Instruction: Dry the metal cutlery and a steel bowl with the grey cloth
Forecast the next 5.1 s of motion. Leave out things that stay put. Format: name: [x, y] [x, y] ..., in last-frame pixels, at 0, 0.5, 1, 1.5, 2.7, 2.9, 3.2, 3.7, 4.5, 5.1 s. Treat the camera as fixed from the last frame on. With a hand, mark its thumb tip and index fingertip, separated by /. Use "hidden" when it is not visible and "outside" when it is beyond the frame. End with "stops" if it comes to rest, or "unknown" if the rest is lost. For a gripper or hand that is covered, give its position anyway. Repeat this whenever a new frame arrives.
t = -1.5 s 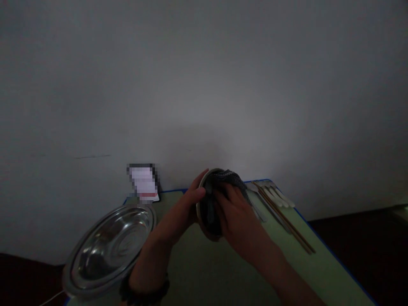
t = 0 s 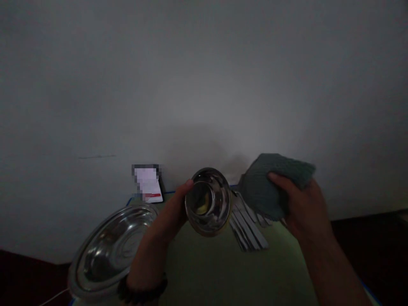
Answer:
small steel bowl: [208, 201] [216, 207] [217, 205] [216, 205] [212, 196] [213, 197] [223, 206] [224, 211] [214, 194] [223, 205]
grey cloth: [273, 184] [226, 208] [225, 202] [226, 203] [236, 190] [274, 178] [222, 203] [220, 224] [227, 199] [227, 188]
left hand: [194, 181]/[209, 188] [206, 184]/[221, 190] [202, 182]/[219, 188] [206, 183]/[218, 183] [200, 179]/[212, 178] [202, 181]/[209, 176] [210, 183]/[222, 186] [212, 186]/[226, 192] [201, 178]/[215, 183] [214, 185]/[223, 176]
right hand: [268, 175]/[271, 168] [224, 211]/[215, 205] [226, 216]/[216, 217] [221, 229]/[209, 206] [243, 194]/[246, 191] [273, 170]/[283, 175] [219, 217]/[215, 208] [214, 210]/[209, 205] [226, 204]/[226, 188] [222, 202]/[218, 188]

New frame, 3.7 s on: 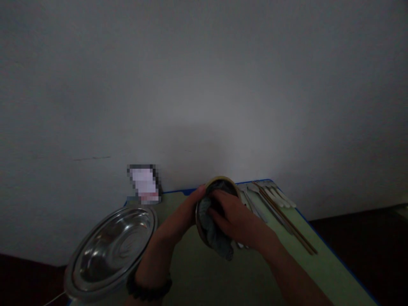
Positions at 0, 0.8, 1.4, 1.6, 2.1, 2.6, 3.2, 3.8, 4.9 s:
small steel bowl: [218, 211] [209, 194] [217, 205] [220, 209] [207, 192] [203, 190] [209, 199] [200, 189] [215, 192]
grey cloth: [215, 224] [221, 198] [222, 188] [223, 189] [201, 192] [207, 197] [206, 193] [209, 201] [223, 188]
left hand: [206, 187]/[220, 191] [196, 178]/[210, 183] [208, 185]/[217, 176] [208, 186]/[220, 181] [188, 174]/[202, 180] [185, 176]/[196, 172] [188, 177]/[201, 187] [184, 176]/[196, 175] [202, 178]/[215, 177]
right hand: [209, 210]/[204, 205] [220, 204]/[220, 188] [217, 201]/[213, 188] [218, 199]/[215, 184] [202, 216]/[192, 198] [201, 227]/[196, 202] [204, 231]/[186, 207] [219, 214]/[207, 217] [238, 184]/[228, 171]

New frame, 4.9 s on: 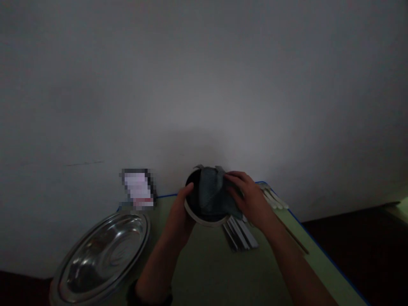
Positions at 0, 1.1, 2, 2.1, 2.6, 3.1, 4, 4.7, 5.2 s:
small steel bowl: [208, 196] [201, 196] [214, 205] [214, 200] [209, 223] [196, 200] [193, 262] [192, 236] [193, 237]
grey cloth: [216, 192] [215, 194] [221, 198] [223, 197] [225, 210] [212, 207] [203, 248] [207, 238] [208, 236]
left hand: [195, 183]/[208, 182] [190, 181]/[205, 179] [209, 204]/[209, 179] [209, 210]/[204, 173] [198, 209]/[204, 192] [180, 195]/[187, 190] [184, 245]/[186, 258] [182, 233]/[185, 227] [185, 237]/[187, 228]
right hand: [231, 188]/[221, 175] [232, 191]/[226, 181] [222, 184]/[228, 184] [223, 184]/[227, 184] [223, 200]/[222, 194] [209, 196]/[211, 192] [205, 233]/[209, 228] [207, 227]/[212, 220] [208, 228]/[214, 221]

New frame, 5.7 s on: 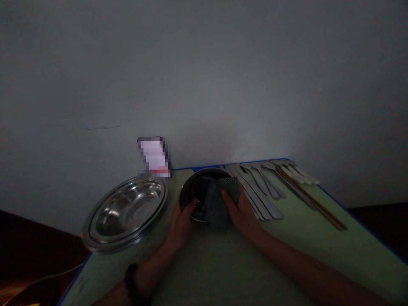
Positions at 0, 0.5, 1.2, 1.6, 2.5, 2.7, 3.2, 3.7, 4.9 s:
grey cloth: [220, 201] [220, 201] [223, 201] [222, 201] [221, 194] [223, 193] [224, 192] [226, 190] [229, 189]
left hand: [196, 198]/[195, 190] [200, 200]/[200, 196] [205, 210]/[197, 192] [206, 202]/[194, 186] [212, 204]/[201, 190] [210, 203]/[207, 197] [210, 204]/[205, 191] [206, 198]/[205, 192] [206, 201]/[207, 210]

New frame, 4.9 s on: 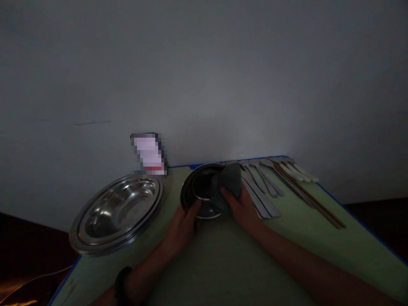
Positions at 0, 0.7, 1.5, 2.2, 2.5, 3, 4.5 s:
small steel bowl: [206, 191] [206, 186] [208, 191] [210, 190] [208, 185] [208, 185] [214, 181]
grey cloth: [226, 186] [226, 185] [233, 183] [233, 182] [234, 182] [231, 183] [235, 180]
left hand: [202, 199]/[203, 209] [207, 200]/[209, 222] [199, 201]/[202, 209] [200, 200]/[201, 196] [207, 200]/[207, 217] [206, 200]/[204, 206] [201, 200]/[200, 204]
right hand: [222, 187]/[224, 177] [216, 193]/[229, 176] [227, 184]/[227, 175] [227, 184]/[227, 175] [227, 183]/[222, 177] [224, 184]/[224, 174] [231, 180]/[228, 174]

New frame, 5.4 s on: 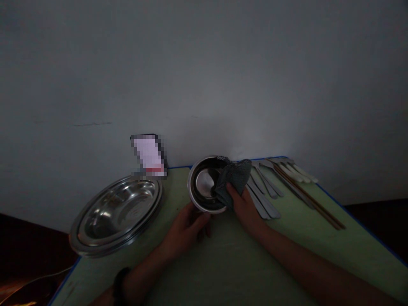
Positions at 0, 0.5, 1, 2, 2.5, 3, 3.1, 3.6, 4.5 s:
left hand: [212, 212]/[212, 210] [212, 212]/[211, 214] [196, 200]/[213, 219] [191, 195]/[213, 216] [193, 195]/[195, 190] [205, 203]/[204, 201] stops

